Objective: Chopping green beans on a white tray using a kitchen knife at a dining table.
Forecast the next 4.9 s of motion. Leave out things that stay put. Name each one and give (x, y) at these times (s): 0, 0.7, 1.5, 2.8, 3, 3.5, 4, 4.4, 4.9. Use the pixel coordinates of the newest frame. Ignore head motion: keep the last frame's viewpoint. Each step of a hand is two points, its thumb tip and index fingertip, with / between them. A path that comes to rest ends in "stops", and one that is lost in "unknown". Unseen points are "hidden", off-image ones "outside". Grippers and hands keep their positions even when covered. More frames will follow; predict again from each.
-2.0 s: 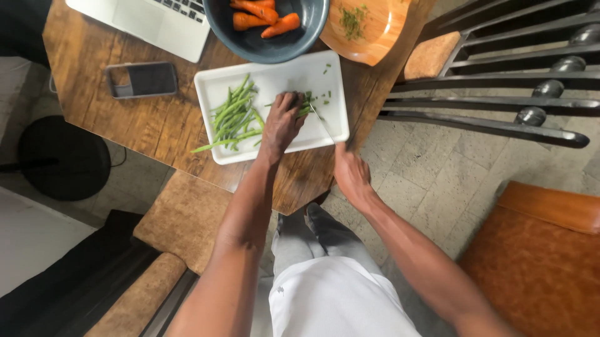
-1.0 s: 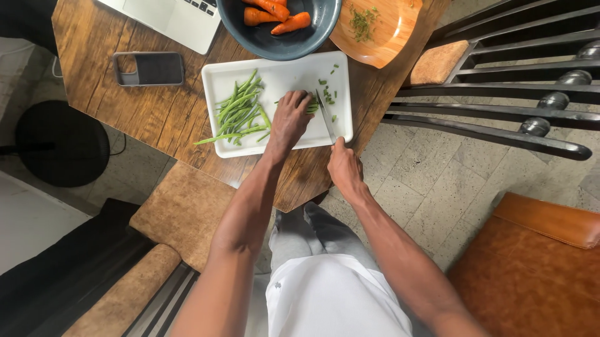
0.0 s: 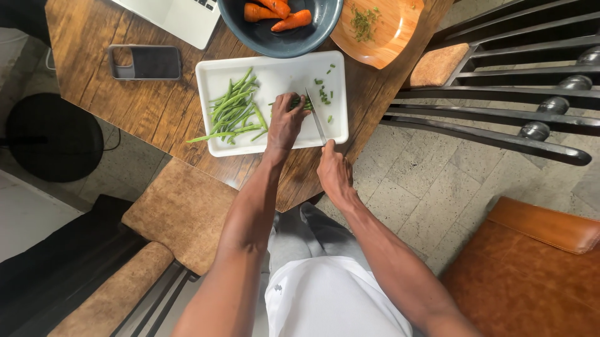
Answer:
left hand: (309, 114)/(306, 99) (309, 114)/(306, 99) (303, 111)/(305, 97) (304, 110)/(302, 98) (305, 110)/(303, 98) (305, 130)/(298, 97) (302, 122)/(297, 92) (301, 120)/(295, 97) (303, 115)/(298, 99)
right hand: (324, 148)/(328, 153) (319, 141)/(325, 142) (330, 156)/(337, 145) (331, 158)/(333, 153) (334, 148)/(336, 147) (325, 143)/(329, 145) (325, 149)/(328, 148) stops

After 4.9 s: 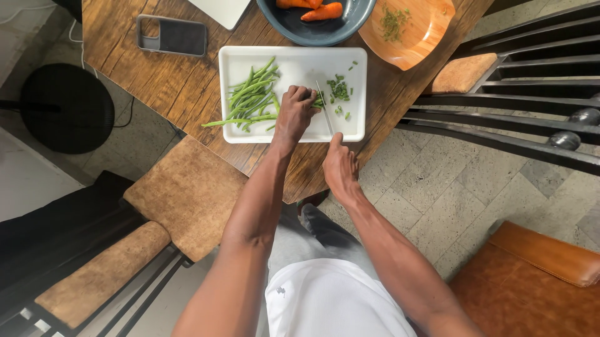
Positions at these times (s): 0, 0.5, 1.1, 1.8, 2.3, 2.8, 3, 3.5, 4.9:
kitchen knife: (327, 114) (326, 112) (325, 101) (335, 114) (325, 114) (325, 115) (325, 114) (323, 109) (326, 115)
left hand: (320, 111)/(317, 94) (318, 112)/(316, 96) (318, 112)/(316, 95) (316, 113)/(313, 93) (319, 116)/(311, 90) (315, 113)/(312, 95) (315, 113)/(313, 94) (316, 114)/(314, 97) (318, 119)/(305, 91)
right hand: (332, 151)/(337, 148) (334, 147)/(336, 143) (333, 134)/(333, 133) (340, 145)/(342, 145) (330, 141)/(334, 147) (331, 140)/(337, 146) (333, 140)/(337, 145) (331, 134)/(336, 140) (334, 139)/(340, 144)

